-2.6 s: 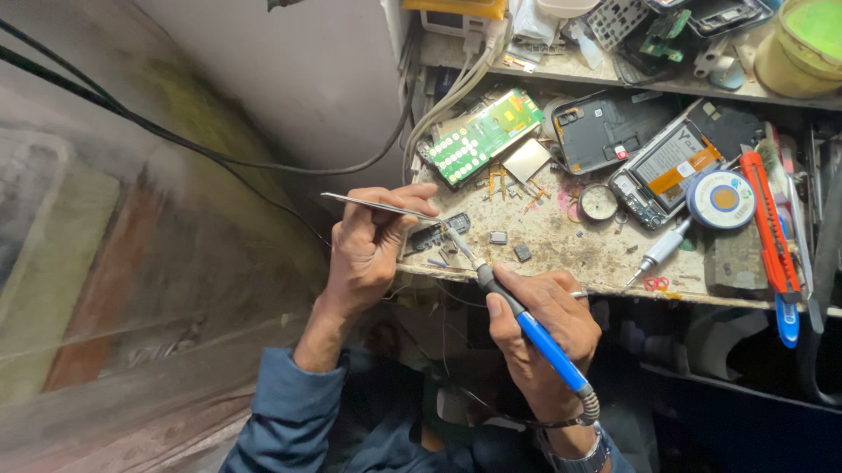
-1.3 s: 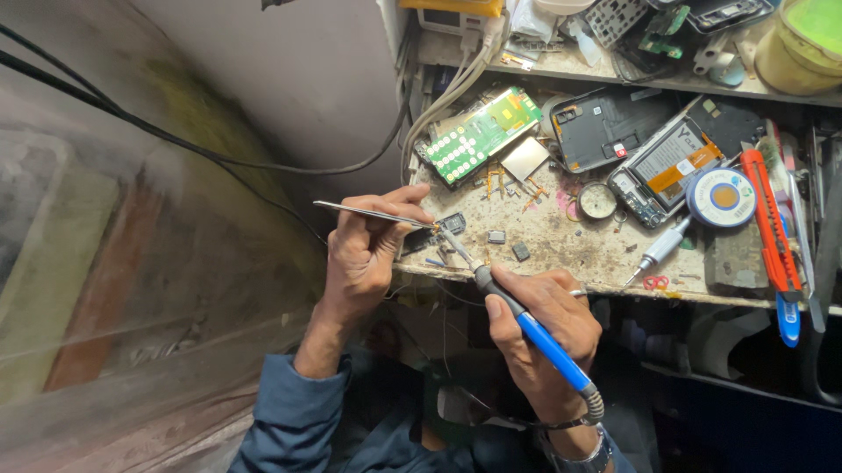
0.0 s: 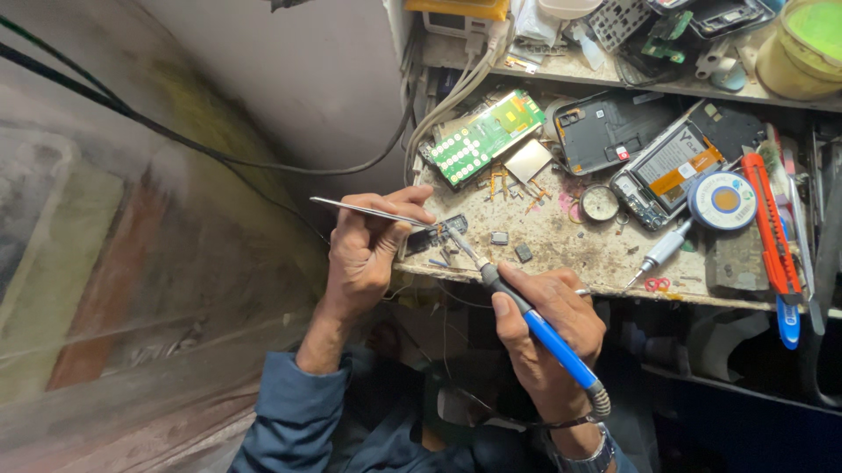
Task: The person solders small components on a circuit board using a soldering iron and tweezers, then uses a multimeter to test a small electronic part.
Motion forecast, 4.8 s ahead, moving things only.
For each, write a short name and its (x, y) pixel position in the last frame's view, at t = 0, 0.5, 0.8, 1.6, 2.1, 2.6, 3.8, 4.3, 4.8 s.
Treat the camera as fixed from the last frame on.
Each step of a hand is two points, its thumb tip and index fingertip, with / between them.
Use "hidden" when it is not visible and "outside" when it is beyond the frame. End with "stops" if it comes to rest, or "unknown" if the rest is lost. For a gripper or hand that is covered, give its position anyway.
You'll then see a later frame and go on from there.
blue soldering iron: (531, 319) (631, 315) (572, 274) (609, 263) (556, 239) (541, 226) (555, 283) (543, 293) (541, 275)
metal tweezers: (370, 212) (369, 237) (411, 237) (444, 231) (446, 230) (440, 227) (431, 259) (447, 256) (475, 251)
black plastic phone speaker housing: (438, 233) (438, 233) (441, 233) (468, 232) stops
small dark rectangular speaker: (522, 252) (522, 252) (522, 252) (555, 250) (513, 237) (504, 229) (480, 278) (486, 278) (499, 274)
left hand: (406, 221)/(393, 204) (385, 241)/(389, 233) (413, 250)/(407, 230) (437, 242)/(445, 213) (443, 238)/(444, 214) (438, 236)/(437, 216) (462, 274)/(471, 279) (474, 271)/(486, 283) (490, 271)/(478, 295)
right hand: (496, 295)/(507, 265) (602, 300)/(621, 260) (529, 268)/(547, 243) (550, 264)/(598, 234) (514, 248)/(539, 220) (498, 238)/(527, 205) (503, 293)/(547, 265) (488, 294)/(533, 277) (495, 292)/(533, 258)

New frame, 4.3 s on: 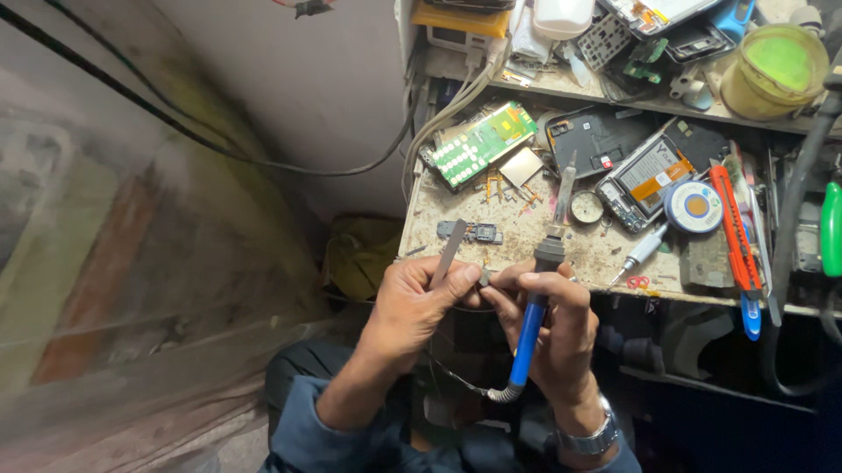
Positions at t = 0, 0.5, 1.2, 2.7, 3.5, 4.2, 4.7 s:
blue soldering iron: (539, 292) (537, 275) (521, 224) (528, 229) (527, 231) (533, 233) (493, 247)
metal tweezers: (446, 258) (469, 254) (462, 228) (452, 226) stops
small dark rectangular speaker: (483, 279) (494, 275) hidden (478, 229) stops
left hand: (472, 271)/(483, 283) (486, 272)/(474, 296) (440, 248)/(446, 221) (439, 243)/(444, 223) (432, 242)/(444, 208) (446, 244)/(445, 210) (444, 244)/(441, 208)
right hand: (486, 294)/(531, 276) (492, 291)/(531, 259) (489, 239)/(512, 206) (500, 233)/(526, 209) (491, 245)/(522, 211) (493, 245)/(525, 215) (485, 256)/(480, 228)

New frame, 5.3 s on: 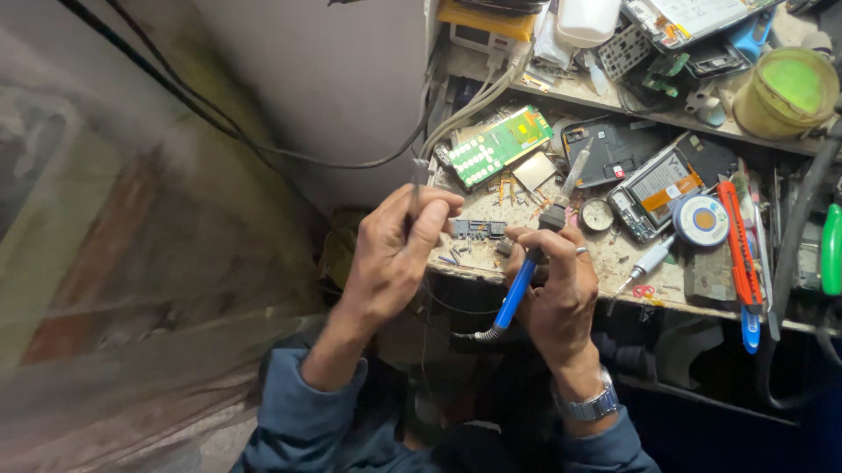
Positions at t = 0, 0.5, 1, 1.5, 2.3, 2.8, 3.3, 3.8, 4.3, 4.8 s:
blue soldering iron: (537, 251) (580, 258) (581, 254) (577, 249) (607, 268) (623, 251) (629, 254) (625, 253) (619, 254) (616, 255)
metal tweezers: (416, 200) (471, 246) (478, 257) (478, 257) (478, 257) (478, 257) (451, 269) (393, 208) (440, 220) (449, 223)
left hand: (443, 204)/(458, 203) (451, 246)/(468, 219) (446, 251)/(485, 225) (447, 256)/(484, 218) (453, 253)/(481, 222) (448, 252)/(483, 224) (452, 232)/(457, 212) (440, 212)/(448, 201) (477, 229)/(472, 213) (473, 233)/(470, 213)
right hand: (512, 244)/(531, 232) (540, 248)/(573, 243) (543, 246)/(574, 240) (537, 246)/(568, 237) (592, 260)/(592, 228) (587, 232)/(583, 234) (598, 234)/(592, 238) (596, 232)/(593, 237) (589, 234)/(587, 240) (584, 233)/(583, 241)

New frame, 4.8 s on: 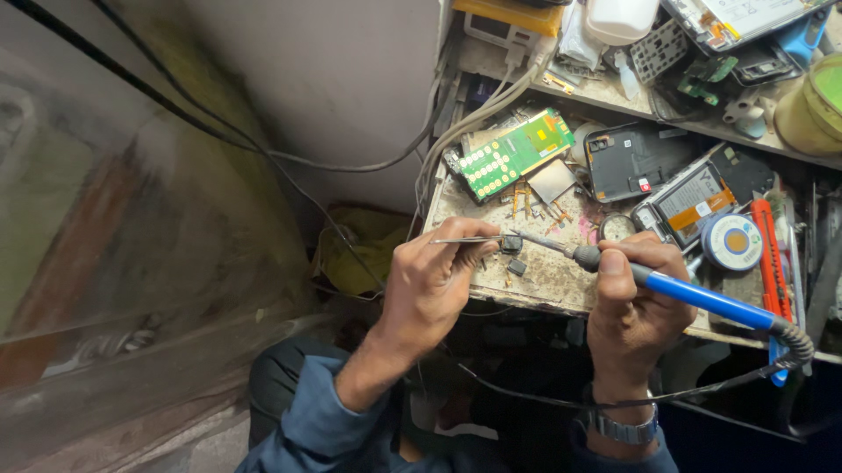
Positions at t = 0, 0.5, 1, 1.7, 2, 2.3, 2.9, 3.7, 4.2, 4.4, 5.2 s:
blue soldering iron: (645, 277) (646, 271) (645, 261) (646, 261) (647, 261) (644, 260) (637, 259) stops

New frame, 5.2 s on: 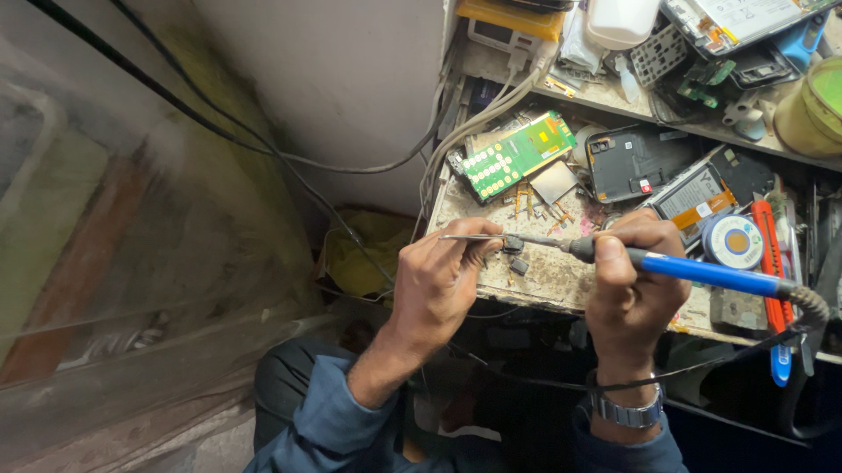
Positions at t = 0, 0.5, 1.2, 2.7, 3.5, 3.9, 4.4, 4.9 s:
blue soldering iron: (642, 260) (635, 259) (636, 262) (749, 368) (659, 373) (656, 373) (644, 376) (629, 369)
metal tweezers: (472, 236) (471, 237) (471, 236) (472, 237) (474, 238) (473, 235) (425, 232) (463, 246)
left hand: (501, 244)/(492, 225) (501, 243)/(494, 223) (500, 242)/(493, 224) (504, 243)/(497, 229) (503, 245)/(502, 228) (505, 243)/(502, 225) (476, 230)/(470, 212) (495, 250)/(497, 232)
right hand: (608, 240)/(609, 252) (603, 240)/(603, 250) (602, 242)/(603, 252) (719, 333)/(716, 322) (631, 335)/(641, 325) (626, 339)/(640, 325) (614, 342)/(627, 325) (598, 337)/(607, 321)

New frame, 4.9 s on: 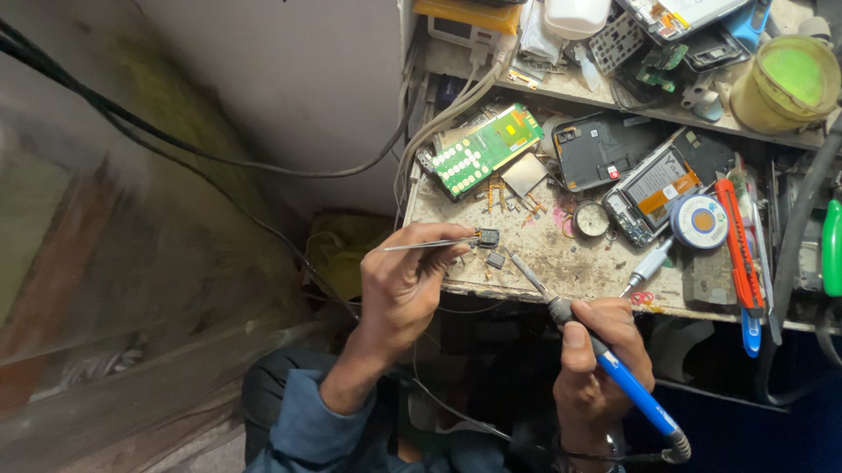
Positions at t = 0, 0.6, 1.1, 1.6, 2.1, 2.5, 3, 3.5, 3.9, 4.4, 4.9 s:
blue soldering iron: (601, 352) (597, 350) (596, 347) (596, 346) (575, 344) (572, 340) (520, 286) (515, 285) (514, 284) (552, 294) (722, 384)
metal tweezers: (429, 244) (438, 245) (439, 244) (436, 254) (445, 273) (448, 275) (444, 274) (444, 273) (443, 270) (421, 249) (397, 232)
left hand: (462, 246)/(461, 229) (469, 246)/(467, 229) (473, 247)/(468, 233) (472, 248)/(465, 226) (469, 256)/(472, 238) (466, 257)/(474, 240) (464, 256)/(470, 242) (462, 257)/(469, 243) (463, 257)/(468, 240) (461, 248)/(454, 228) (444, 234)/(440, 218)
right hand: (570, 324)/(578, 307) (565, 323)/(576, 304) (565, 322)/(575, 303) (565, 320)/(577, 301) (542, 318)/(559, 297) (533, 316)/(558, 292) (494, 268)/(499, 254) (496, 273)/(494, 257) (495, 272)/(494, 254) (521, 278)/(532, 266) (708, 380)/(730, 334)

